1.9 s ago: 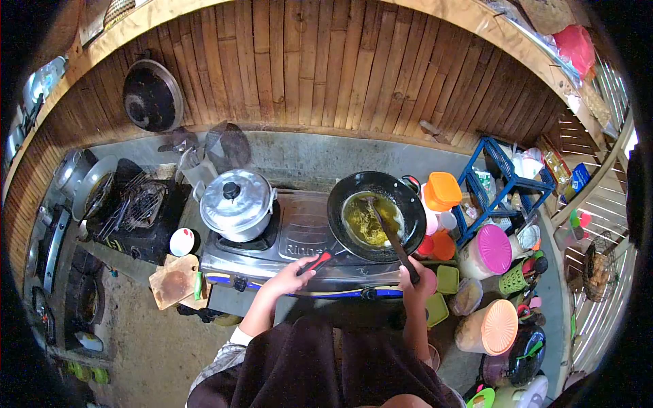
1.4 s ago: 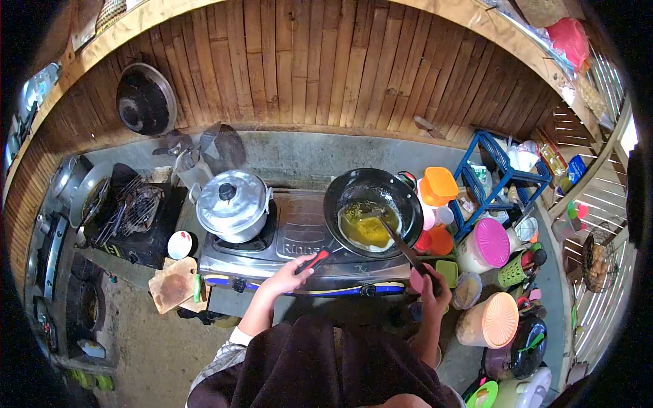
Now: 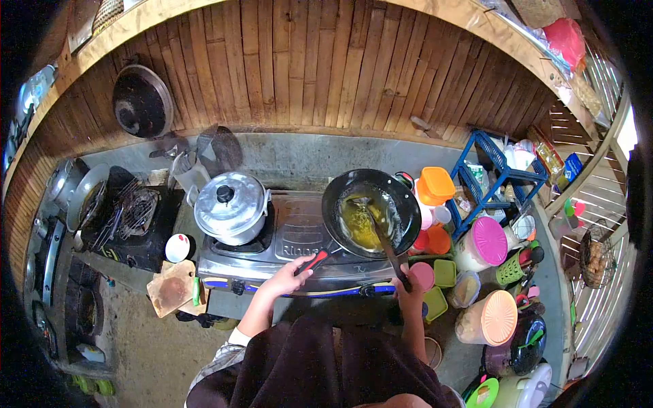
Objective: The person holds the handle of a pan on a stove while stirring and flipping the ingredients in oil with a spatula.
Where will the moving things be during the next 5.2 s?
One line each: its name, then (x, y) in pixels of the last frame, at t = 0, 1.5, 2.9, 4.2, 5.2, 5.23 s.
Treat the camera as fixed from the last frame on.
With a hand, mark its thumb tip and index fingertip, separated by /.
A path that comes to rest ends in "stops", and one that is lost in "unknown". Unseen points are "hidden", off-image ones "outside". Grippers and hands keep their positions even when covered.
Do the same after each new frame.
long dark-handled spatula: (387, 245) (393, 241) (410, 251) (416, 253) (428, 277) (429, 277)
right hand: (395, 278)/(401, 267) (406, 275)/(412, 266) (441, 277)/(441, 276) (447, 279)/(445, 277) (476, 303)/(469, 304) (476, 303)/(469, 304)

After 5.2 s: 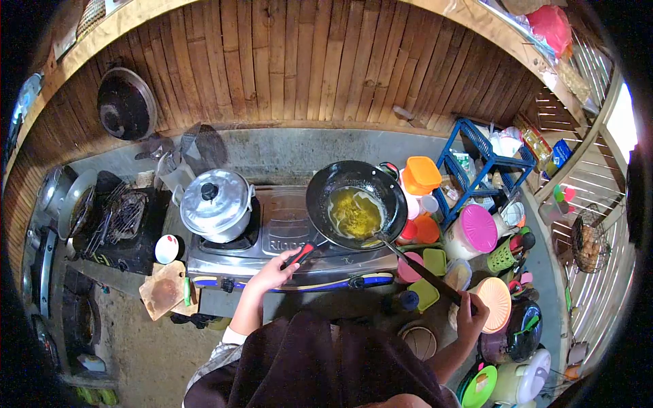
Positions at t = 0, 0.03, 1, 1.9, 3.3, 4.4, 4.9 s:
long dark-handled spatula: (416, 266) (417, 266) (407, 261) (377, 223) (417, 259) (407, 259) (383, 241)
right hand: (466, 291)/(459, 292) (466, 290)/(459, 292) (446, 283)/(445, 281) (396, 250)/(397, 246) (464, 276)/(460, 278) (444, 280)/(444, 279) (410, 270)/(413, 262)

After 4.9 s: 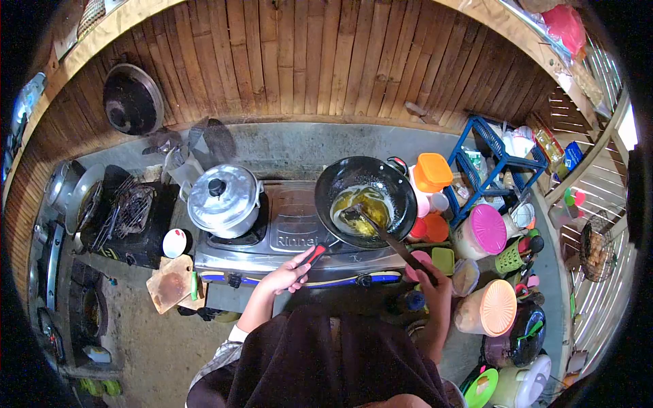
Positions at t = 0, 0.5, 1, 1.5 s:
long dark-handled spatula: (392, 241) (394, 231) (409, 249) (419, 264)
right hand: (418, 271)/(422, 263) (411, 262)/(415, 250) (434, 282)/(438, 271) (453, 300)/(456, 290)

